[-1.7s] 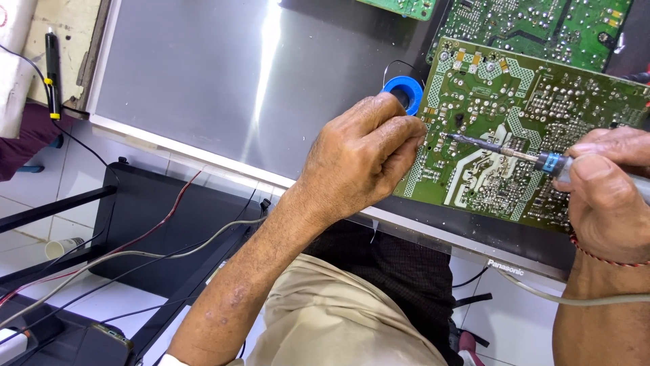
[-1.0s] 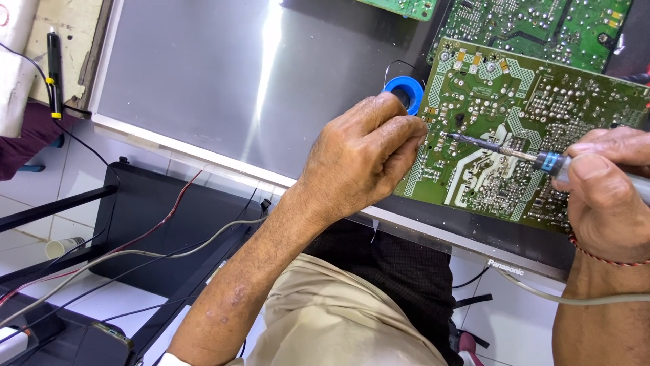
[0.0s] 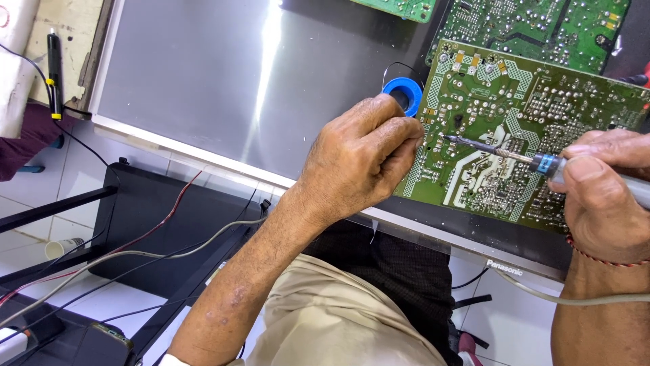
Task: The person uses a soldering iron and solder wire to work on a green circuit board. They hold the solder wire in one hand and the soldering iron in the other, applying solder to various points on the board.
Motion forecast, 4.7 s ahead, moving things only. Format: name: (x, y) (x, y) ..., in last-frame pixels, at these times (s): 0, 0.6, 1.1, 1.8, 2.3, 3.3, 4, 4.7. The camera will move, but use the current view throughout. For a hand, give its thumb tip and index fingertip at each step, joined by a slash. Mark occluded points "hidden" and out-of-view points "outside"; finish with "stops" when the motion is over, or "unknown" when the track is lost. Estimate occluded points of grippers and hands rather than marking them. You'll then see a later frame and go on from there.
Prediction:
soldering iron with grey handle: (545, 165) (546, 164) (551, 162) (546, 159) (542, 160) (544, 160) (603, 143) (634, 173)
thin silver solder wire: (428, 132) (429, 132) (424, 124) (428, 125) (427, 124) (428, 124) (431, 109) (442, 107)
left hand: (412, 134)/(414, 132) (416, 134)/(416, 134) (409, 127)/(412, 123) (417, 130)/(414, 123) (416, 130)/(416, 125) (416, 127)/(415, 125) (415, 124)/(400, 123) (427, 114)/(414, 112)
right hand: (581, 164)/(589, 155) (580, 162)/(589, 153) (584, 161)/(593, 151) (578, 158)/(590, 150) (577, 157)/(589, 151) (578, 157)/(591, 150) (639, 139)/outside outside

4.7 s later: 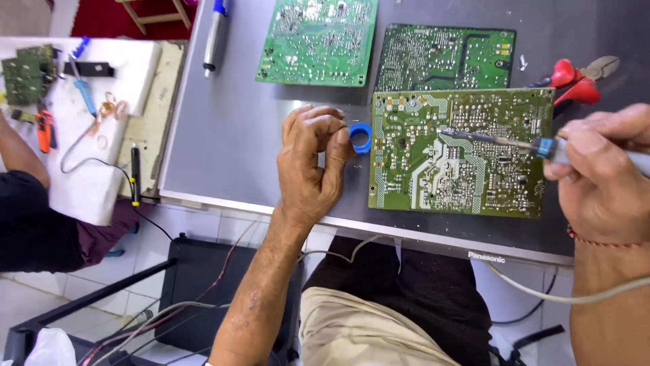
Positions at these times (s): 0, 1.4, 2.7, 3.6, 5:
soldering iron with grey handle: (545, 148) (503, 229) stops
thin silver solder wire: (354, 129) (407, 187) (413, 189) stops
left hand: (343, 135)/(341, 136) (397, 193)/(400, 191) (401, 193)/(401, 197) stops
right hand: (576, 137)/(594, 136) (524, 228)/(533, 226) (516, 225)/(527, 228) (519, 227)/(531, 228) (523, 227)/(533, 226)

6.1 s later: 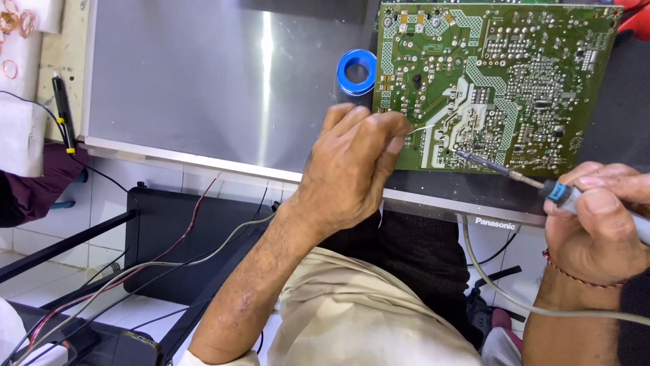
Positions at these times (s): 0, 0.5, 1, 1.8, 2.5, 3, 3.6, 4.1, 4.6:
soldering iron with grey handle: (557, 192) (547, 192) (546, 199) (594, 188) (556, 173) (549, 174) stops
thin silver solder wire: (416, 130) (432, 140) stops
left hand: (397, 141)/(403, 134) (413, 127)/(418, 133) (415, 132)/(418, 137) (404, 138)/(419, 141) (406, 139)/(417, 146) (405, 134)/(416, 141) (410, 134)/(416, 141) stops
right hand: (588, 197)/(594, 192) (578, 197)/(588, 199) (577, 205)/(582, 202) (629, 203)/(638, 182) (607, 165)/(592, 176) (602, 171)/(585, 176) (600, 171)/(585, 176) stops

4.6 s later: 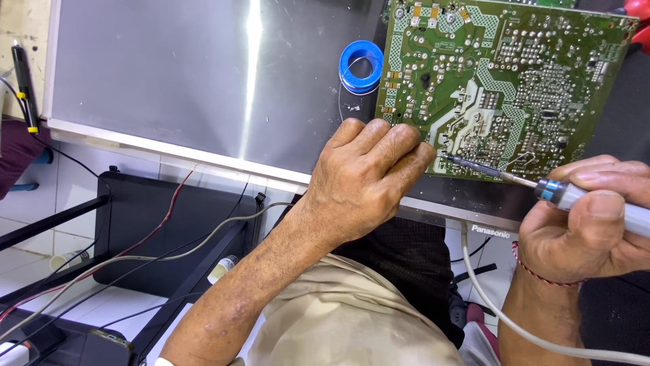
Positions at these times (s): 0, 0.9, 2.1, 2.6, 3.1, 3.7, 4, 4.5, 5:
soldering iron with grey handle: (549, 191) (548, 192) (548, 191) (563, 190) (600, 161) (568, 152) (562, 152) stops
thin silver solder wire: (440, 154) (441, 153) (438, 151) (431, 144) (442, 126) stops
left hand: (421, 143)/(425, 151) (427, 140)/(425, 151) (406, 141)/(426, 147) (417, 144)/(416, 139) (421, 113)/(429, 118) (411, 107)/(421, 117) (414, 110)/(426, 113) (412, 106)/(422, 119) (420, 109)/(424, 119)
right hand: (601, 190)/(585, 196) (601, 195)/(583, 197) (601, 195)/(588, 197) (621, 193)/(602, 196) outside/(635, 152) (633, 147)/(607, 155) (624, 147)/(605, 153) stops

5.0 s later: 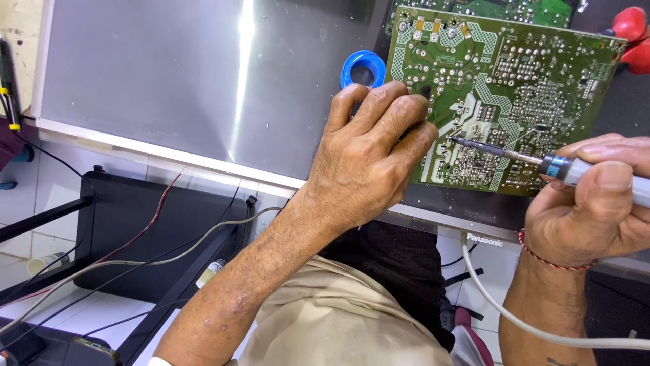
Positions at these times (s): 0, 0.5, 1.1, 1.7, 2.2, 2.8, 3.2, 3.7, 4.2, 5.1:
thin silver solder wire: (442, 137) (443, 137) (443, 137) (441, 136) (442, 137) (443, 136) (443, 136) (445, 124) (449, 127) (452, 130)
left hand: (423, 121)/(426, 130) (422, 120)/(425, 132) (425, 123)/(425, 132) (420, 121)/(424, 127) (422, 125)/(425, 132) (426, 124)/(426, 131) (423, 123)/(427, 130) (423, 118)/(433, 113) (439, 122)/(430, 115) (442, 107)/(427, 130)
right hand: (613, 164)/(594, 171) (611, 169)/(593, 170) (613, 172)/(591, 170) (609, 169)/(590, 170) (608, 170)/(592, 171) (601, 168)/(589, 172) (606, 168)/(592, 172) (625, 174)/(602, 175) (625, 171)/(601, 169) (616, 168)/(599, 169)

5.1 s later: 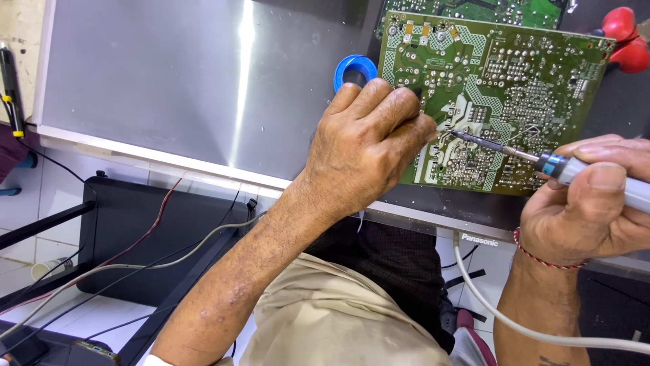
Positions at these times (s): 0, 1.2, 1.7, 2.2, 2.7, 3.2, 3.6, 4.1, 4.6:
left hand: (431, 108)/(418, 132) (438, 115)/(422, 128) (442, 116)/(423, 127) (444, 123)/(430, 125) (438, 116)/(429, 126) (441, 117)/(427, 125) stops

